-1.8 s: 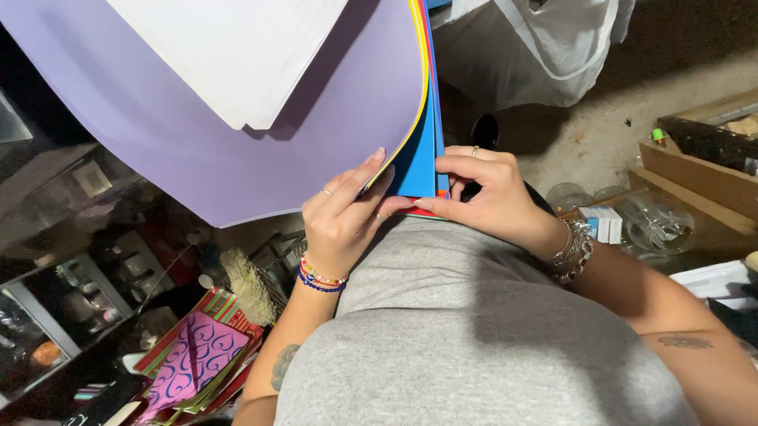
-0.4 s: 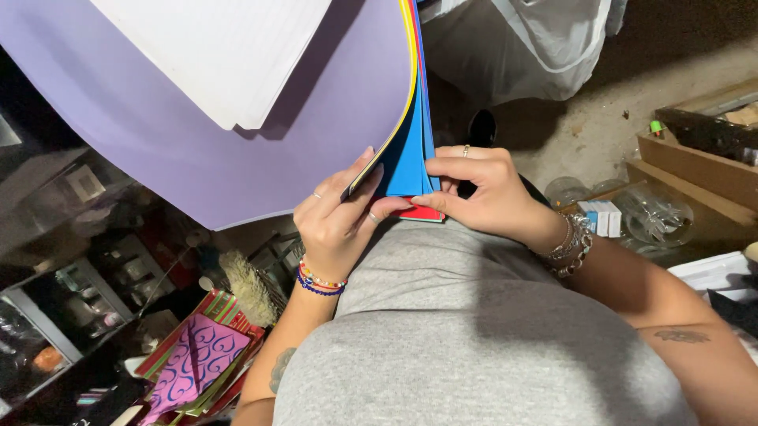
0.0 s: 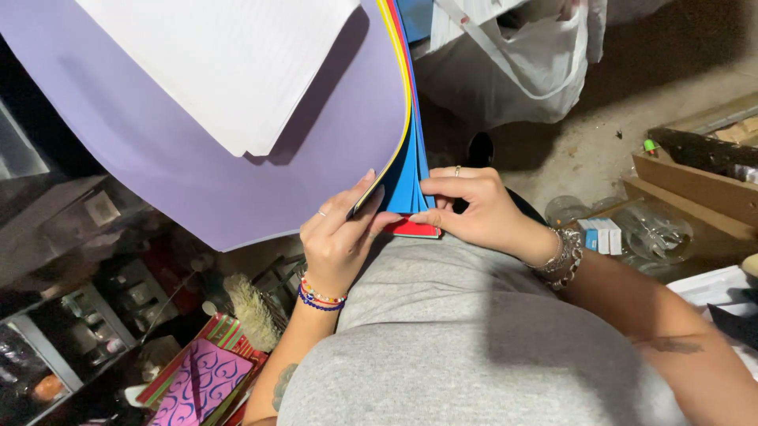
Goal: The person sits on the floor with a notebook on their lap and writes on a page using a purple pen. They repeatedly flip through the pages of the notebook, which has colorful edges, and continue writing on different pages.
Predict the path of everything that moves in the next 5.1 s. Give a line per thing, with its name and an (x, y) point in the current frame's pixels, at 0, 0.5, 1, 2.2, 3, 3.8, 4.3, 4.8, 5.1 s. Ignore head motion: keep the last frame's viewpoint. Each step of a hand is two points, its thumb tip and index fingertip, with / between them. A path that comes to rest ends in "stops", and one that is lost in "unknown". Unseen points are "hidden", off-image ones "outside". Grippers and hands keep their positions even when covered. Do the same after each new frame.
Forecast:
stack of colored poster sheets with lilac top: (231, 83) (233, 82) (229, 83) (216, 64) (212, 61) (207, 46) (206, 41) (197, 44) (199, 47)
left hand: (396, 209)/(383, 194) (387, 208)/(384, 201) (386, 208)/(383, 202) (375, 204)/(378, 198) (389, 207)/(382, 193) (386, 205)/(380, 188) (366, 203)/(373, 202) (389, 218)/(370, 194) (385, 219)/(369, 197)
right hand: (412, 213)/(417, 197) (411, 215)/(416, 199) (411, 218)/(419, 201) (404, 217)/(418, 201) (407, 219)/(419, 203) (406, 218)/(422, 203) (417, 215)/(424, 197) (422, 221)/(413, 166) (431, 218)/(422, 155)

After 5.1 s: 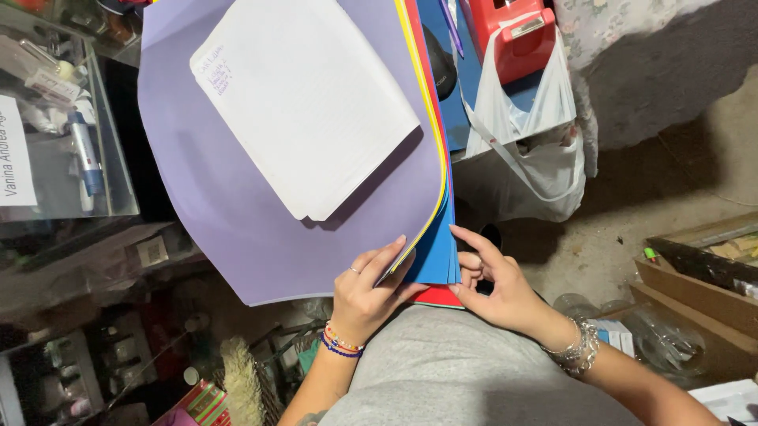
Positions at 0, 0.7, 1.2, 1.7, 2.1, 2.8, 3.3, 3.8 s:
stack of colored poster sheets with lilac top: (294, 133) (298, 126) (303, 122) (302, 128) (300, 132) (295, 139) (288, 144) (278, 104)
left hand: (424, 277)/(414, 257) (425, 274)/(416, 251) (411, 270)/(412, 257) (390, 262)/(391, 263) (399, 264)/(397, 264) (363, 250)/(363, 237) (409, 276)/(406, 280) (359, 271)/(367, 255)
right hand: (457, 285)/(455, 229) (460, 280)/(456, 224) (435, 267)/(451, 242) (453, 247)/(449, 260) (444, 260)/(438, 247) (455, 243)/(457, 250) (450, 235)/(457, 239) (475, 144)/(461, 132)

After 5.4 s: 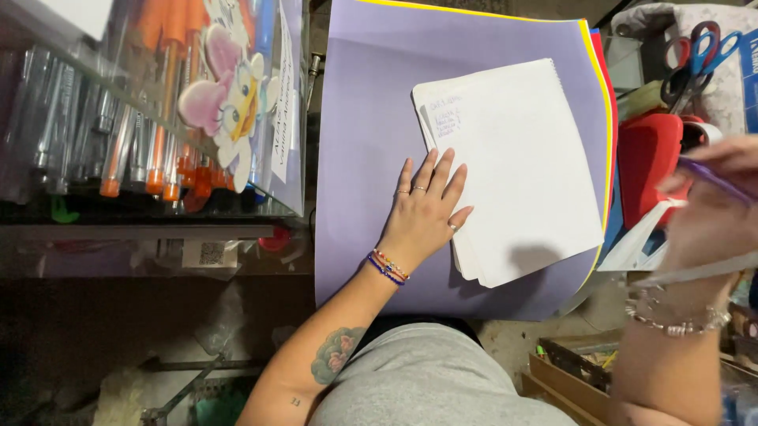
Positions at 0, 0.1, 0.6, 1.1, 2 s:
purple pen with ribbon: (718, 181) (635, 151) (500, 126) (502, 129) (506, 128)
right hand: outside/(719, 168) (637, 119)/(598, 142) (433, 117)/(447, 140) (437, 121)/(451, 142) (449, 118)/(462, 140)

